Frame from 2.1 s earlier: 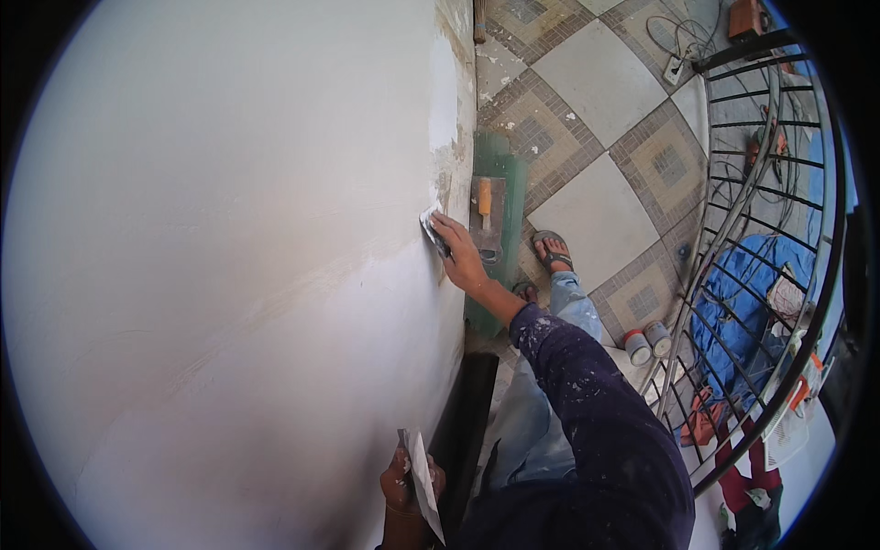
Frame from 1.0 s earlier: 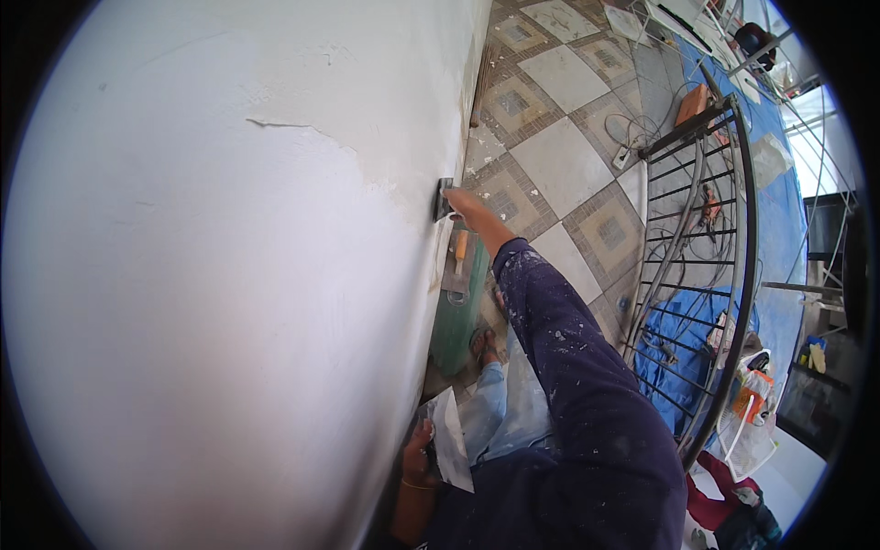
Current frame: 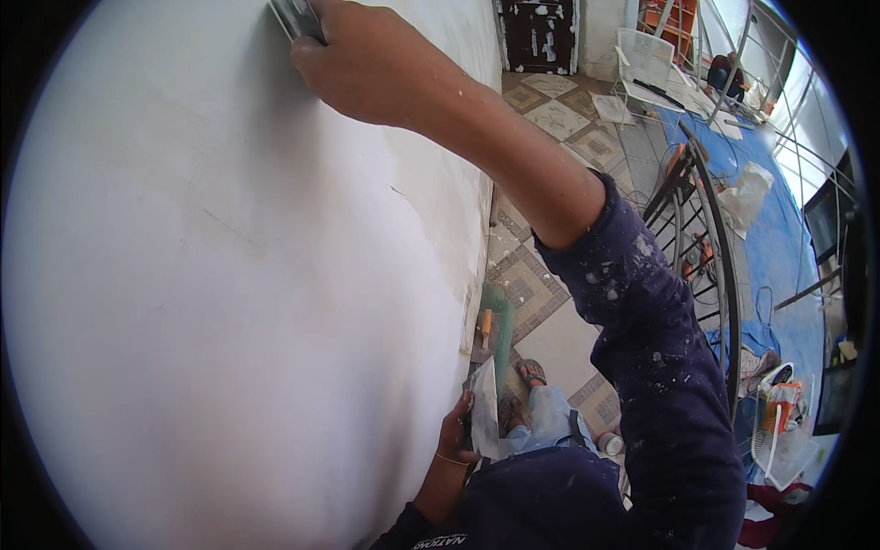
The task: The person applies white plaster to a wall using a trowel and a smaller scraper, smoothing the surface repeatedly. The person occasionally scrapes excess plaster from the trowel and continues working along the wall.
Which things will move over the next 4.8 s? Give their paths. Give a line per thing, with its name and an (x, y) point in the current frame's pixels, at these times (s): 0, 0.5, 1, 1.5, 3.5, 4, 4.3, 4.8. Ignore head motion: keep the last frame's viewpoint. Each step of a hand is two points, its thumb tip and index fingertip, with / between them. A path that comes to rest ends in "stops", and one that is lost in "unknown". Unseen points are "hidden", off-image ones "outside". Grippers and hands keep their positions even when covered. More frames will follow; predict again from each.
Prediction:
small metal scraper: (297, 16) (500, 300) (464, 296) (414, 218) (448, 333) (438, 364) (430, 373) (447, 341)
wide metal plastering blade: (481, 408) (434, 394) (443, 447) (443, 477) (357, 282) (329, 323) (315, 322) (325, 317)
left hand: (465, 394)/(487, 387) (413, 379)/(426, 362) (419, 426)/(435, 424) (420, 450)/(438, 451) (394, 272)/(375, 237) (371, 303)/(355, 263) (343, 311)/(322, 270) (312, 323)/(272, 289)
right hand: (308, 70)/(317, 63) (523, 325)/(495, 305) (463, 293)/(463, 296) (408, 242)/(430, 215) (452, 328)/(434, 329) (445, 360)/(428, 363) (438, 368)/(421, 371) (451, 337)/(435, 338)

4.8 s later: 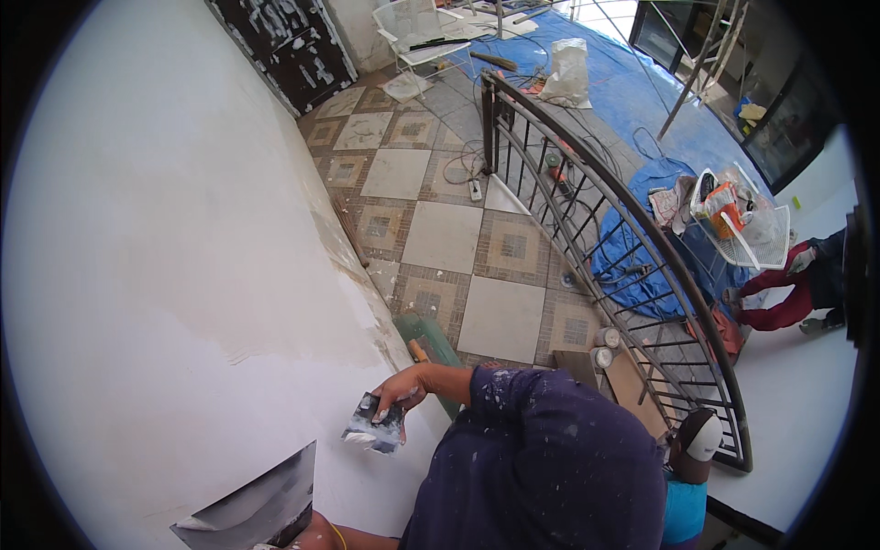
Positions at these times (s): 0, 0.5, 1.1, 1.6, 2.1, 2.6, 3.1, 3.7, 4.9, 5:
small metal scraper: (375, 423) (374, 420) (363, 423) (366, 418) (366, 419) (370, 413) (371, 408) (375, 409) (381, 374) (382, 374)
wide metal plastering blade: (259, 506) (238, 493) (238, 473) (230, 475) (229, 477) (263, 451) (257, 451) (258, 456) (394, 436) (392, 432)
left hand: (252, 520)/(218, 510) (242, 510)/(213, 520) (223, 501)/(173, 501) (215, 517)/(174, 499) (220, 514)/(175, 510) (239, 478)/(199, 472) (240, 480)/(209, 469) (236, 500)/(213, 479) (375, 456)/(368, 446) (374, 453)/(368, 445)
right hand: (375, 420)/(366, 426) (373, 416)/(359, 422) (362, 416)/(347, 424) (365, 412)/(351, 419) (366, 414)/(353, 422) (369, 408)/(356, 413) (372, 405)/(358, 409) (373, 405)/(360, 413) (384, 366)/(376, 374) (385, 365)/(377, 373)

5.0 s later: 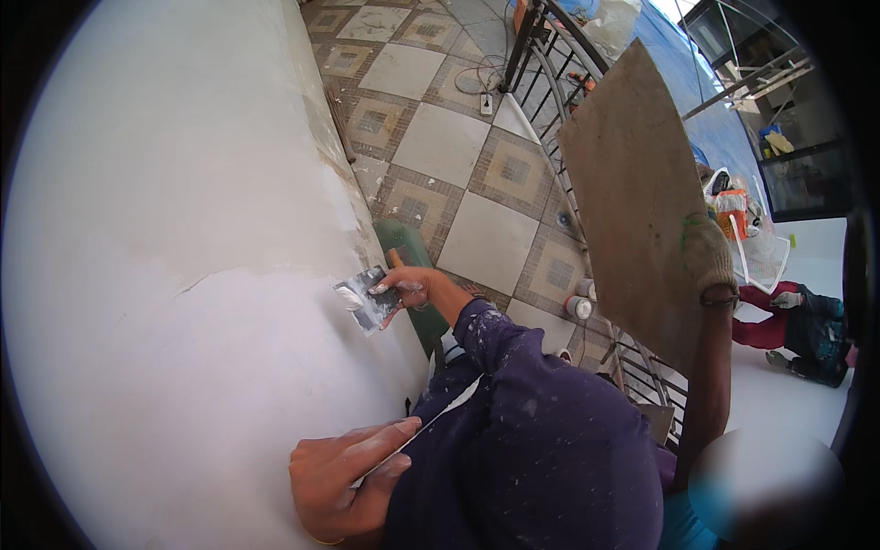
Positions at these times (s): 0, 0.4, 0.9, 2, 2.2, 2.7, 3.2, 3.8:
small metal scraper: (369, 298) (373, 299) (378, 301) (367, 281) (362, 279) (301, 292) (381, 419) (377, 266)
wide metal plastering blade: (426, 425) (422, 418) (409, 404) (456, 443) (463, 448) (456, 445) (379, 399) (444, 452)
left hand: (403, 455)/(393, 441) (402, 449)/(396, 429) (379, 434)/(383, 410) (450, 437)/(445, 439) (456, 443)/(451, 446) (449, 438)/(442, 437) (380, 430)/(381, 407) (400, 454)/(412, 443)
right hand: (374, 289)/(362, 296) (378, 287)/(365, 295) (387, 291)/(374, 298) (365, 279)/(364, 279) (360, 277)/(361, 275) (299, 303)/(304, 287) (407, 416)/(373, 441) (375, 268)/(377, 267)

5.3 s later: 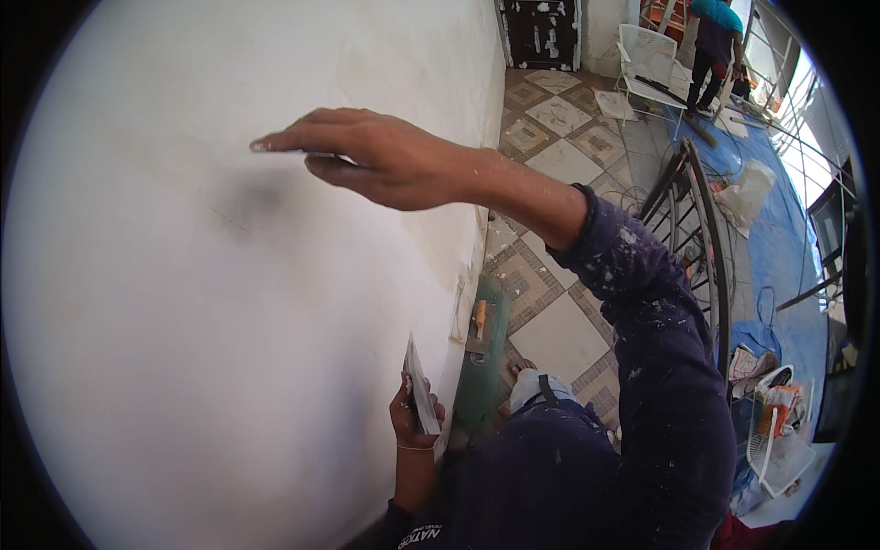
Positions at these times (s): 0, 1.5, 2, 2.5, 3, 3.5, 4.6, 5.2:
small metal scraper: (305, 153) (427, 177) (325, 40) (458, 301) (463, 295) (446, 261) (306, 166) (450, 263)
wide metal plastering blade: (419, 386) (455, 444) (453, 420) (409, 405) (434, 457) (459, 462) (433, 396) (402, 373)
left hand: (401, 378)/(415, 368) (427, 433)/(441, 425) (423, 406)/(441, 398) (378, 383)/(399, 370) (406, 448)/(418, 440) (426, 451)/(448, 448) (407, 387)/(424, 380) (364, 370)/(373, 377)
right hand: (332, 182)/(288, 167) (424, 165)/(421, 171) (318, 38)/(330, 52) (490, 330)/(454, 327) (464, 292)/(463, 294) (446, 251)/(444, 254) (328, 201)/(297, 171) (501, 309)/(426, 325)

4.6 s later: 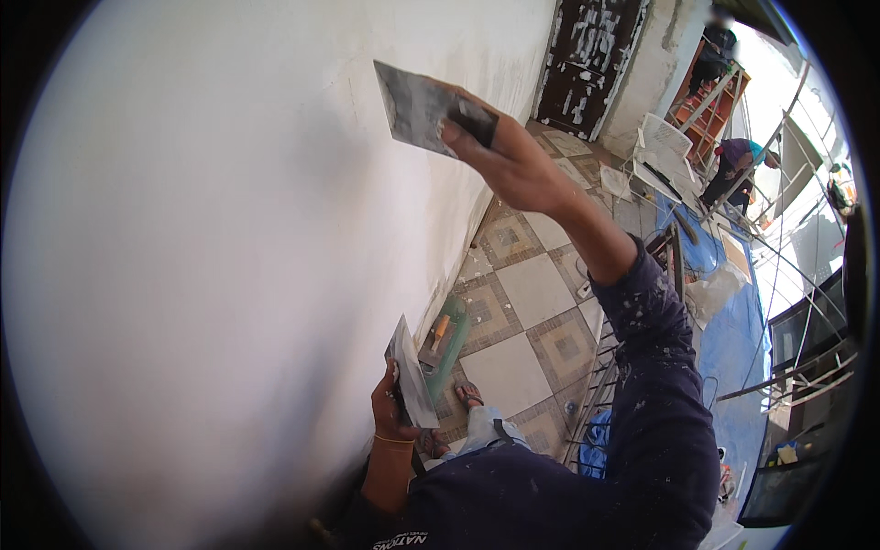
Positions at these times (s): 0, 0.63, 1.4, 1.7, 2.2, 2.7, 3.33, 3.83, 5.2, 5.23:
small metal scraper: (429, 113) (508, 234) (435, 319) (432, 311) (432, 267) (433, 149) (400, 280) (455, 319) (421, 28) (420, 15)
wide metal plastering blade: (410, 375) (429, 322) (400, 472) (402, 486) (419, 449) (432, 426) (418, 374) (372, 410) (419, 408) (420, 405)
left hand: (387, 361)/(406, 357) (395, 310)/(399, 320) (381, 463)/(376, 460) (384, 479)/(379, 478) (404, 442)/(405, 440) (418, 416)/(419, 417) (401, 355)/(420, 354) (333, 390)/(366, 392) (404, 397)/(416, 391) (406, 393)/(417, 388)
right hand: (435, 148)/(416, 113) (531, 286)/(482, 274) (440, 317)/(436, 316) (435, 307)/(432, 308) (436, 258)/(429, 261) (436, 133)/(430, 139) (405, 300)/(353, 278) (456, 323)/(450, 311) (421, 14)/(409, 31) outside/(407, 16)

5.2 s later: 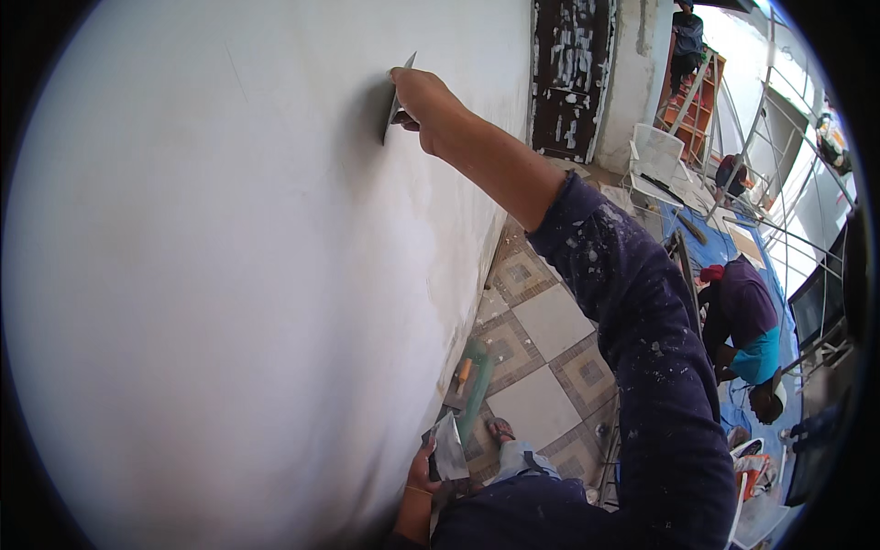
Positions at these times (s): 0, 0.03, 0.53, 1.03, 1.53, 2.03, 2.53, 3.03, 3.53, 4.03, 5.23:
small metal scraper: (397, 99) (394, 87) (488, 399) (603, 283) (646, 251) (634, 206) (625, 184) (601, 151) (619, 118) (651, 120) (702, 192)
wide metal plastering blade: (447, 448) (448, 445) (427, 381) (528, 336) (624, 238) (608, 186) (614, 157) (587, 125) (609, 116) (630, 114) (687, 151)
left hand: (432, 440)/(443, 433) (434, 436)/(444, 429) (405, 386)/(442, 373) (506, 314)/(519, 311) (613, 218)/(623, 222) (601, 167)/(609, 177) (614, 144)/(618, 154) (583, 115)/(588, 123) (606, 108)/(611, 115) (629, 117)/(628, 118) (685, 134)/(690, 147)
right hand: (394, 86)/(387, 103) (387, 71)/(382, 89) (508, 414)/(465, 442) (608, 317)/(593, 288) (642, 266)/(653, 229) (640, 200)/(640, 201) (633, 167)/(626, 176) (604, 137)/(600, 146) (623, 114)/(615, 118) (652, 111)/(652, 124) (709, 192)/(709, 197)

